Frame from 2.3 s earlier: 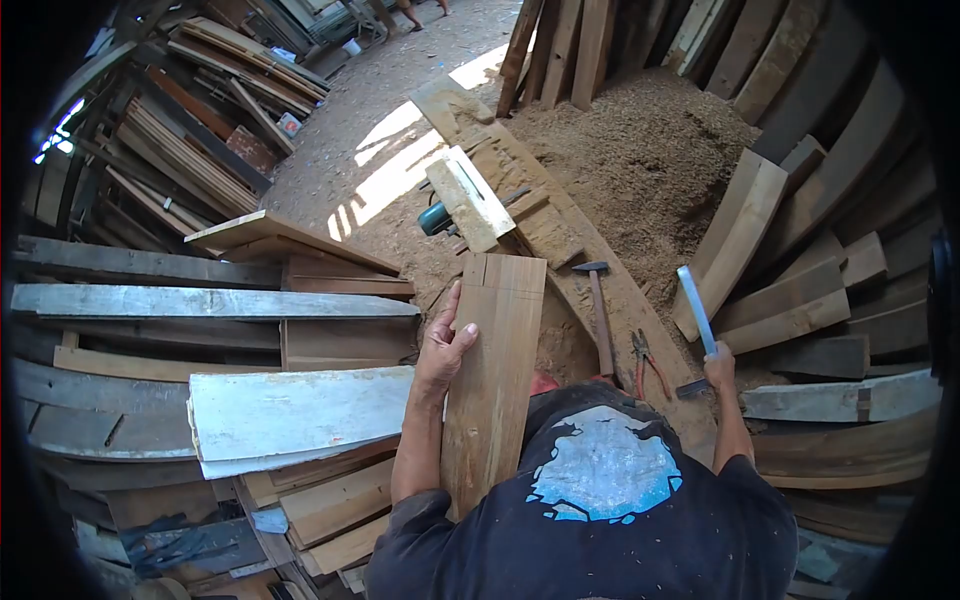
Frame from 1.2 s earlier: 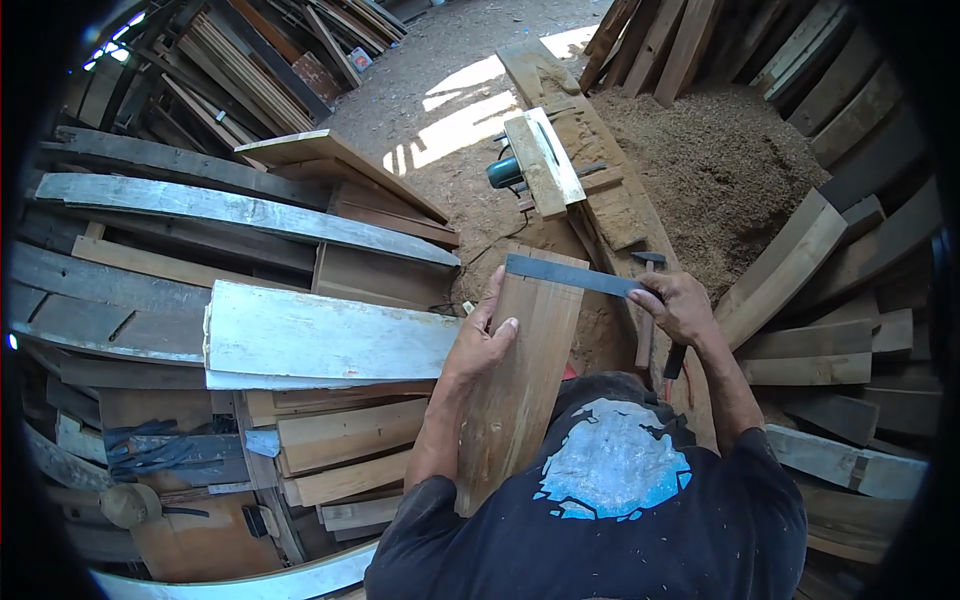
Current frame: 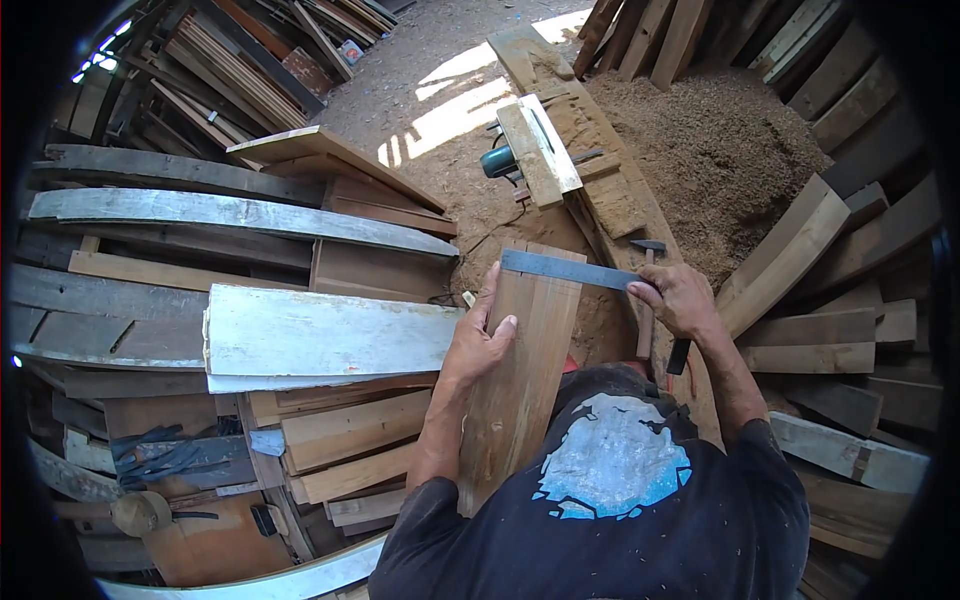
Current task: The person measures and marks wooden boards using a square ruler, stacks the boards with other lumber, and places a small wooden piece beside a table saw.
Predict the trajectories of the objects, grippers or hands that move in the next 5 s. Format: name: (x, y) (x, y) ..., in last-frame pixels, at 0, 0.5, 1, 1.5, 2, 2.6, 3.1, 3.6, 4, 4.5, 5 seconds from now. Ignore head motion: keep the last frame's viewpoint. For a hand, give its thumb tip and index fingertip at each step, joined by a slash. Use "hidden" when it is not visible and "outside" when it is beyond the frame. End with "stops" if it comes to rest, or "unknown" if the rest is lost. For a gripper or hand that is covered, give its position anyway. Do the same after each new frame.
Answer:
wooden board with slotted end: (521, 366) (520, 368) (520, 365) (522, 361) (524, 343) (533, 314) (562, 294) (541, 362) (434, 423) (361, 508) (395, 516)
metal square ruler: (605, 276) (601, 282) (600, 282) (604, 277) (703, 348) (702, 345) (700, 361) stops
left hand: (511, 321)/(495, 263) (511, 322)/(497, 269) (508, 318)/(497, 265) (510, 311)/(495, 259) (524, 287)/(518, 270) (515, 257)/(523, 237) (529, 294)/(518, 250) (505, 409)/(481, 394) (402, 460)/(386, 454) (358, 516)/(349, 517) (394, 522)/(384, 522)
right hand: (633, 289)/(645, 285) (629, 290)/(641, 290) (630, 286)/(642, 286) (639, 274)/(643, 275) (711, 377)/(721, 376) (677, 366)/(690, 350) (573, 335)/(573, 307) (564, 374)/(545, 371) (462, 422)/(456, 411) (438, 435)/(438, 421) (422, 434)/(425, 421)

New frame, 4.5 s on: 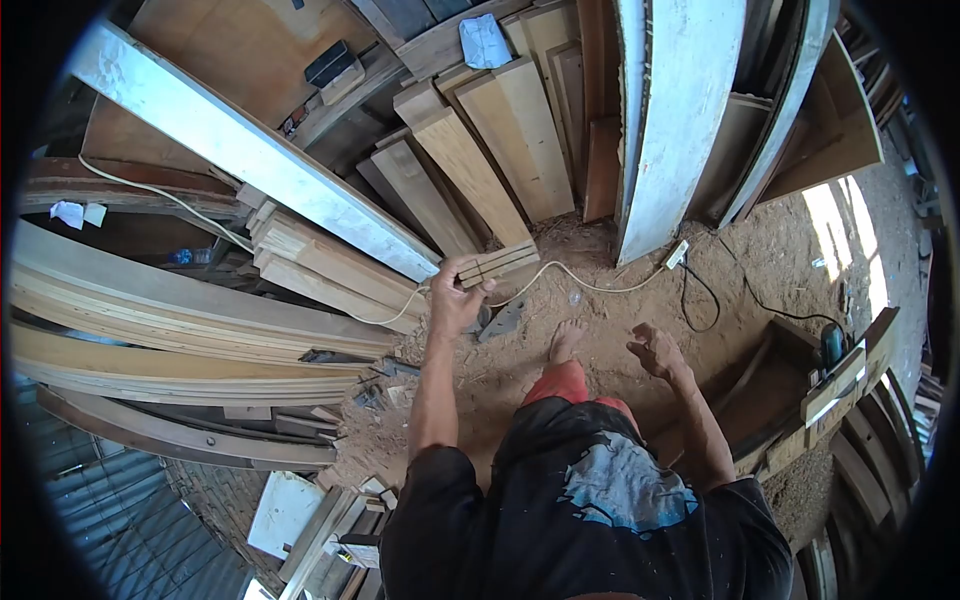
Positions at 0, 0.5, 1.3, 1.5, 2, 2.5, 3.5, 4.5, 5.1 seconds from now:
wooden board with slotted end: (498, 267) (454, 263) (416, 207) (410, 201) hidden hidden hidden hidden hidden
wooden board with dark knot: outside outside outside outside outside outside outside (649, 595) (630, 597)
left hand: (494, 278)/(481, 259) (448, 269)/(440, 254) (414, 220)/(386, 220) (494, 276)/(486, 271) (582, 351)/(583, 340) (630, 369)/(628, 359) (622, 468)/(621, 449) (624, 489)/(624, 467) (625, 523)/(632, 507)
right hand: (632, 346)/(640, 333) (618, 312)/(626, 303) (621, 322)/(630, 314) (614, 324)/(623, 316) (650, 359)/(659, 353) (658, 550)/(660, 552) outside outside outside

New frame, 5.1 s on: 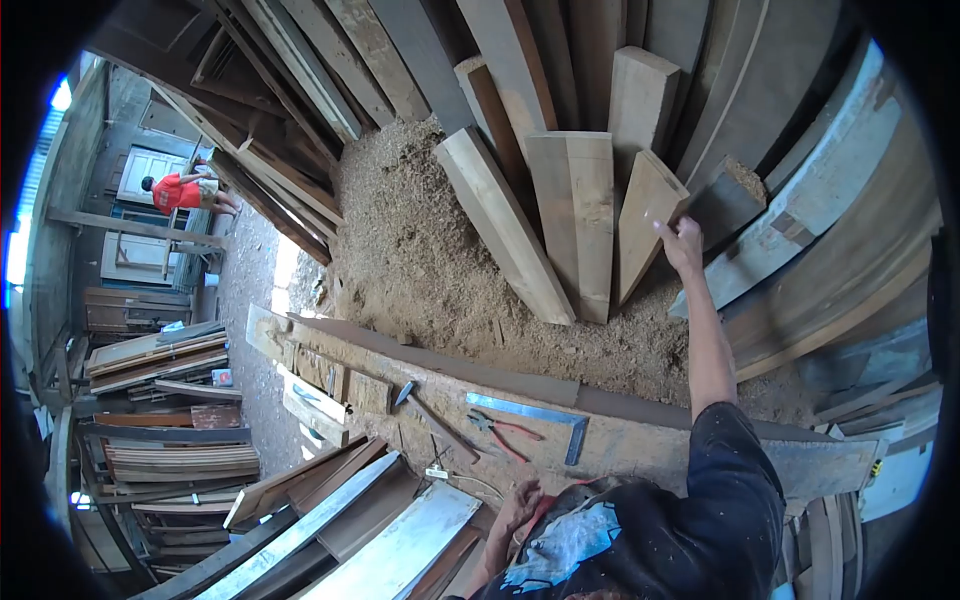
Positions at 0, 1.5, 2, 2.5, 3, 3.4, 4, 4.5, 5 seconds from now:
wooden board with dark knot: (645, 222) (393, 436) (400, 429) (399, 429) (393, 424) (388, 421) (387, 423) (390, 443) (313, 401)
left hand: (542, 491)/(535, 480) (345, 452)/(355, 438) (358, 437)/(372, 427) (364, 436)/(378, 426) (357, 431)/(369, 422) (351, 428)/(364, 419) (344, 426)/(357, 417) (399, 502)/(375, 489) (266, 492)/(243, 483)
right hand: (656, 225)/(668, 219) (414, 491)/(410, 465) (412, 467)/(413, 445) (404, 466)/(404, 446) (399, 461)/(400, 444) (394, 458)/(396, 442) (387, 456)/(391, 442) (374, 459)/(368, 441) (309, 422)/(307, 397)

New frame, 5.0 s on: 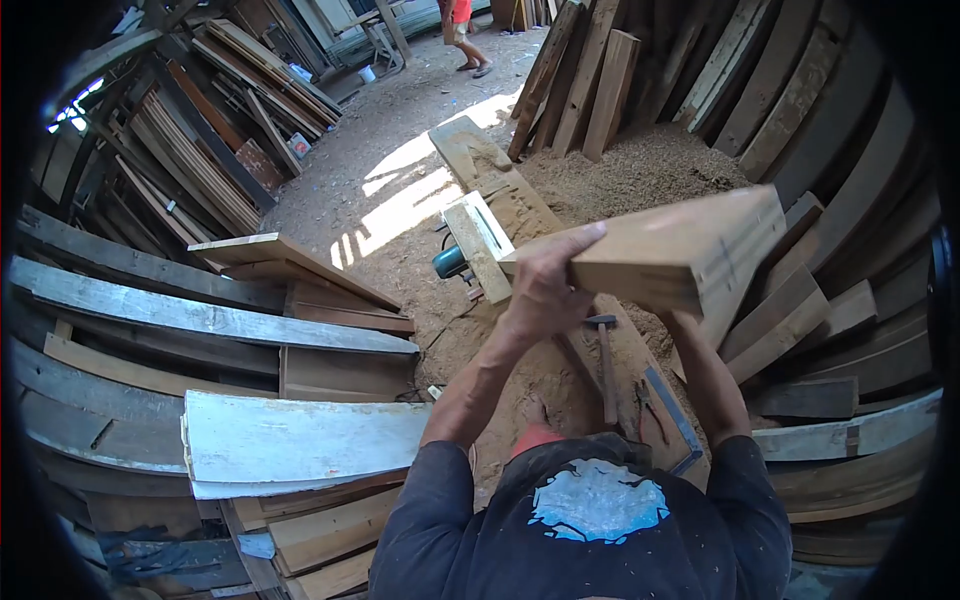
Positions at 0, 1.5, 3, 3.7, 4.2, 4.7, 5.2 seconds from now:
wooden board with dark knot: (660, 255) (483, 117) (467, 112) (471, 128) (573, 208) (615, 319) (594, 343)
left hand: (595, 273)/(602, 233) (492, 113)/(460, 101) (473, 104)/(445, 93) (488, 130)/(466, 123) (572, 211)/(549, 190) (597, 301)/(595, 298) (575, 321)/(575, 323)
right hand: (636, 263)/(628, 242) (514, 220)/(506, 207) (505, 206)/(493, 182) (543, 250)/(538, 225) (660, 312)/(651, 311) (662, 376)/(667, 366) (632, 379)/(643, 372)

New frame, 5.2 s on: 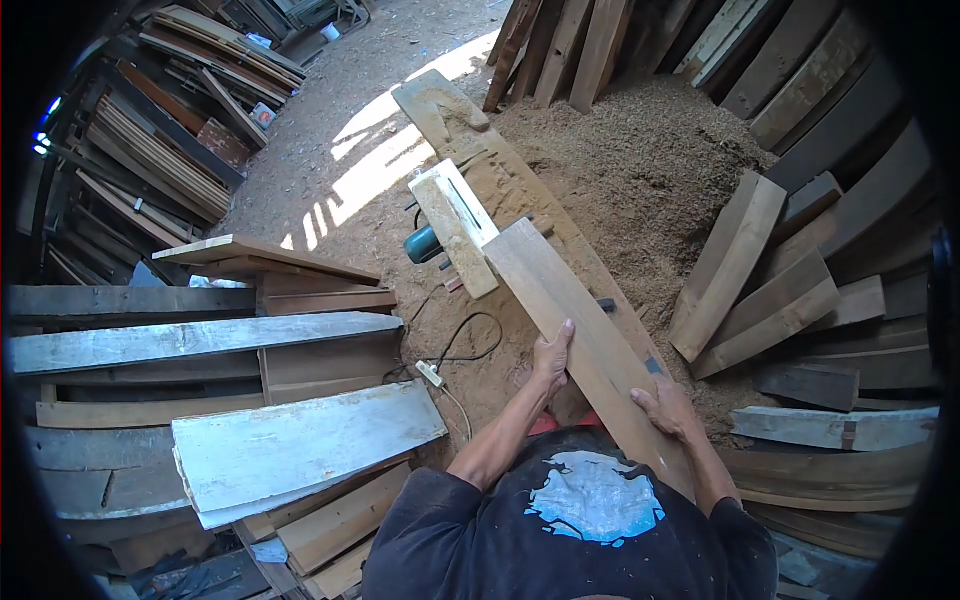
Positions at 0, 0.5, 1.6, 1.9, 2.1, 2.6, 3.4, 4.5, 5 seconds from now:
wooden board with dark knot: (593, 348) (567, 332) (558, 316) (559, 318) (585, 336) (644, 374) (488, 67) (431, 72) (419, 67)
left hand: (570, 322)/(570, 318) (550, 309)/(552, 306) (537, 292)/(540, 292) (534, 290)/(532, 291) (538, 337)/(516, 311) (638, 416)/(665, 390) (486, 123)/(431, 105) (431, 64)/(396, 53) (427, 62)/(387, 48)
right hand: (636, 395)/(647, 381) (609, 379)/(620, 367) (594, 362)/(609, 354) (595, 361)/(605, 356) (625, 373)/(630, 360) (691, 340)/(665, 359) (513, 224)/(500, 205) (486, 193)/(475, 167) (478, 183)/(468, 154)

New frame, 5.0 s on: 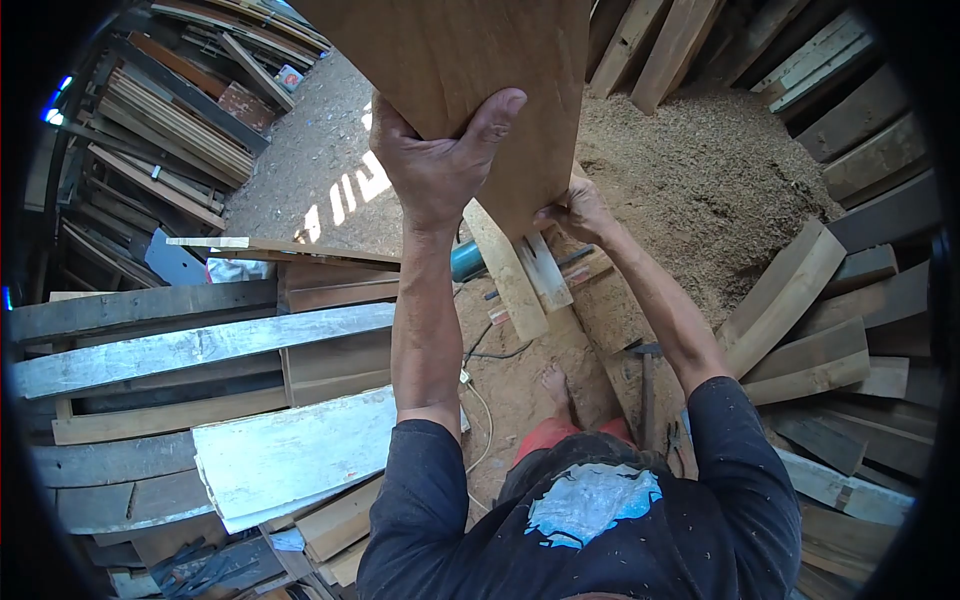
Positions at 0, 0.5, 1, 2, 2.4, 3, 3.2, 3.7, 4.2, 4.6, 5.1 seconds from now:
wooden board with dark knot: (487, 75) (481, 79) (769, 237) (819, 436) (784, 476) (768, 478) (773, 482) (825, 421) (701, 474) (562, 512) (537, 486)
left hand: (522, 104)/(451, 62) (523, 123)/(452, 81) (768, 418)/(727, 346) (495, 386)/(495, 391) (492, 268)/(492, 265) (489, 247)/(492, 244) (492, 258)/(494, 255) (543, 416)/(540, 406) (719, 498)/(744, 400) (578, 448)/(566, 359) (548, 418)/(546, 378)
right hand: (542, 219)/(535, 182) (546, 220)/(537, 190) (687, 393)/(695, 329) (833, 441)/(820, 423) (811, 466)/(802, 458) (805, 471)/(798, 464) (807, 478)/(797, 465) (793, 452)/(807, 415) (691, 486)/(674, 446) (563, 556)/(549, 517) (696, 476)/(719, 454)

